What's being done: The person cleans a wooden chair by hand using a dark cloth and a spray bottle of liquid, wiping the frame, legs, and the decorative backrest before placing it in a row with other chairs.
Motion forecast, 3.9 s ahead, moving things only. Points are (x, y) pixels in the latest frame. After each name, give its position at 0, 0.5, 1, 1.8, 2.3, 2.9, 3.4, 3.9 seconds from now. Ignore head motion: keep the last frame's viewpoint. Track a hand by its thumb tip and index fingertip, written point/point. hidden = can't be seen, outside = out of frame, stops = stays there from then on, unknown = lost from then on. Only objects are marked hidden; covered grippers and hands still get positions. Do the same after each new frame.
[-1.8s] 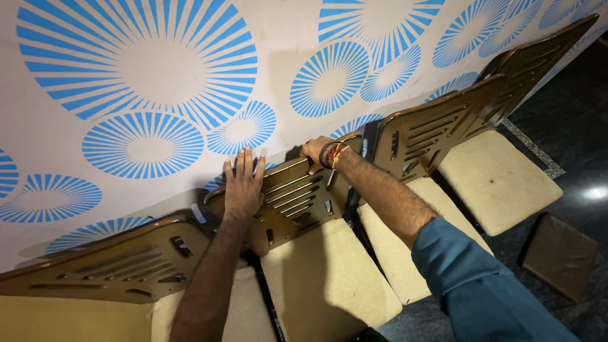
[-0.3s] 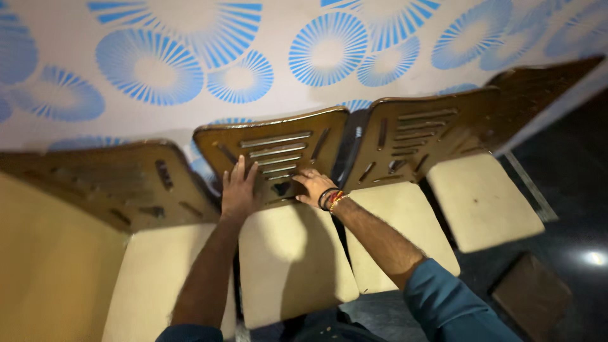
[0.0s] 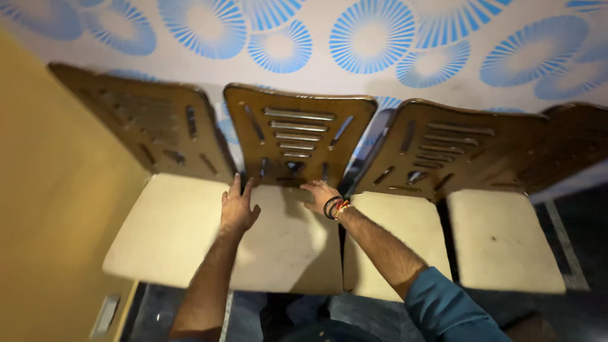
left hand: (259, 209)/(251, 178) (229, 296)/(209, 270) outside outside outside outside outside outside
right hand: (305, 205)/(303, 185) (279, 286)/(274, 265) outside outside outside outside outside outside

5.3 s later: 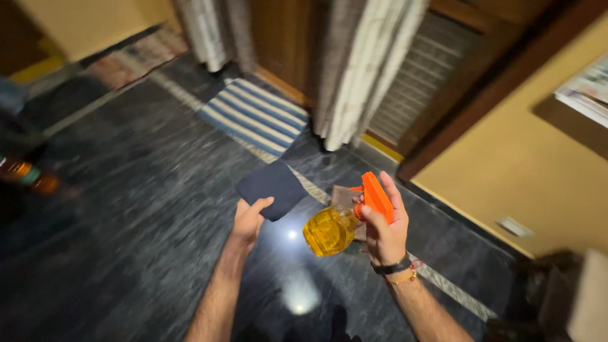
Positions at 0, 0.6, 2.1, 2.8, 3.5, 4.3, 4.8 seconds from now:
spray bottle with orange trigger: (344, 220) (553, 331) outside outside outside outside outside
dark navy cloth: (272, 189) (481, 233) outside outside outside outside outside
left hand: (269, 199)/(267, 184) (476, 231)/(480, 220) outside outside outside outside outside
right hand: (363, 207)/(379, 174) (583, 313)/(593, 291) outside outside outside outside outside

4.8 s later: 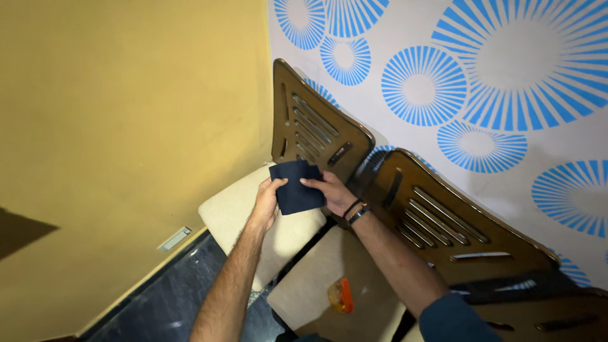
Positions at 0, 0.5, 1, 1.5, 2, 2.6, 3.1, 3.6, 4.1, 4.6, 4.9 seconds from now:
dark navy cloth: (297, 186) (304, 173) (321, 164) (323, 193) (300, 230) (292, 274) (292, 258) (344, 184) (325, 105) (315, 72) (327, 93)
left hand: (285, 180)/(291, 175) (271, 171)/(277, 165) (244, 167)/(254, 158) (234, 172)/(243, 163) (244, 149)/(253, 138) (295, 109)/(296, 94) (297, 106)/(285, 95) (288, 114)/(296, 86) (284, 119)/(289, 88) (277, 133)/(268, 105) (279, 141)/(271, 115)
right hand: (304, 181)/(299, 176) (311, 167)/(304, 162) (336, 161)/(328, 154) (333, 194)/(330, 185) (311, 235)/(314, 225) (294, 285)/(301, 276) (297, 270)/(303, 260) (351, 189)/(355, 179) (318, 121)/(325, 97) (318, 87)/(310, 76) (337, 112)/(323, 98)

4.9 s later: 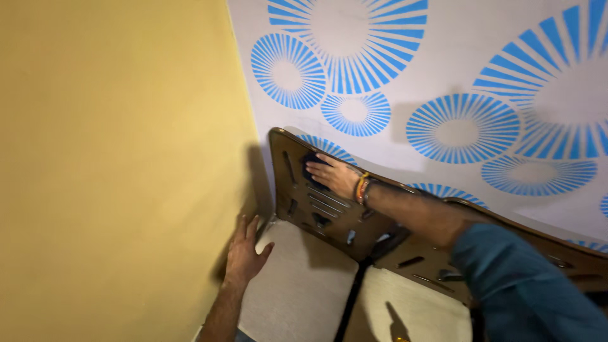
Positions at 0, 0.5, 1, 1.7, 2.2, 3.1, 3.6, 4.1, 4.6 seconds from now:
spray bottle with orange trigger: (401, 339) (401, 339) (401, 339) outside (284, 269) (271, 266) (273, 265) (268, 255) (273, 260)
dark navy cloth: (314, 167) (344, 174) (354, 164) (361, 176) (352, 179) (300, 153) (304, 155) (264, 118) (261, 132)
left hand: (273, 246)/(255, 214) (273, 254)/(250, 227) (356, 318)/(338, 285) outside (288, 271)/(282, 271) (246, 254)/(236, 254) (246, 252)/(229, 242) (257, 251)/(241, 248) (260, 251)/(238, 246)
right hand: (331, 188)/(311, 174) (358, 200)/(342, 184) (362, 188)/(352, 175) (370, 203)/(361, 190) (361, 208)/(347, 186) (315, 168)/(297, 160) (320, 174)/(306, 158) (280, 138)/(263, 124) (270, 143)/(260, 126)

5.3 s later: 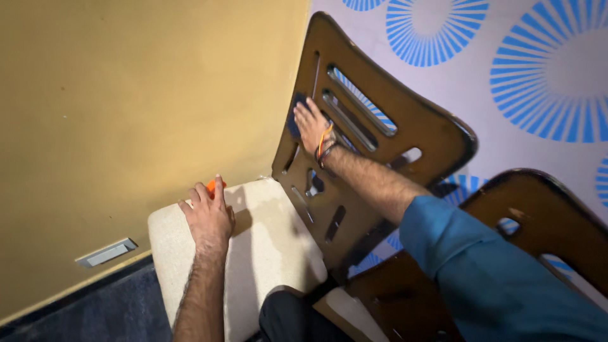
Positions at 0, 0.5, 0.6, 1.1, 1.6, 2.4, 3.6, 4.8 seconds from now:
spray bottle with orange trigger: (217, 198) (216, 214) stops
dark navy cloth: (297, 116) (298, 146) (303, 172) (309, 176) (330, 187) (387, 95) (396, 198) (446, 170)
left hand: (227, 207)/(216, 176) (268, 210)/(250, 183) (263, 217)/(245, 189) (238, 235)/(224, 206) (250, 240)/(238, 211) (274, 234)/(261, 204) (390, 213)/(385, 185) (439, 171)/(416, 133)
right hand: (304, 134)/(298, 115) (303, 162)/(297, 141) (311, 186)/(302, 168) (314, 185)/(307, 169) (349, 191)/(353, 188) (398, 136)/(379, 114) (413, 220)/(407, 214) (333, 65)/(330, 30)

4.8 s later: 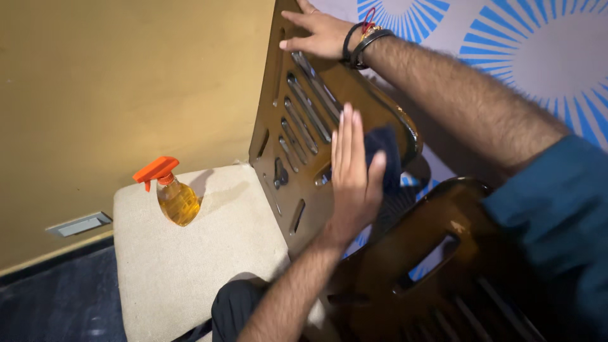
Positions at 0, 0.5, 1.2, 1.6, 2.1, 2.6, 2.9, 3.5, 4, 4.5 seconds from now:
dark navy cloth: (382, 160) (315, 194) (298, 128) (333, 164) (307, 194) (326, 175) (315, 181) (307, 135) (296, 152) (294, 152)
left hand: (374, 161)/(355, 121) (305, 187)/(293, 172) (294, 122)/(283, 109) (332, 172)/(318, 144) (303, 189)/(290, 171) (322, 169)/(305, 141) (313, 173)/(298, 147) (301, 127)/(290, 109) (289, 144)/(271, 134) (287, 147)/(279, 135)
right hand: (286, 50)/(287, 14) (284, 57)/(282, 22) (283, 51)/(281, 20) (283, 54)/(282, 21) (280, 53)/(279, 18) (279, 51)/(277, 15) (280, 57)/(280, 20) (281, 39)/(281, 15) (285, 19)/(282, 3) (272, 38)/(274, 19)

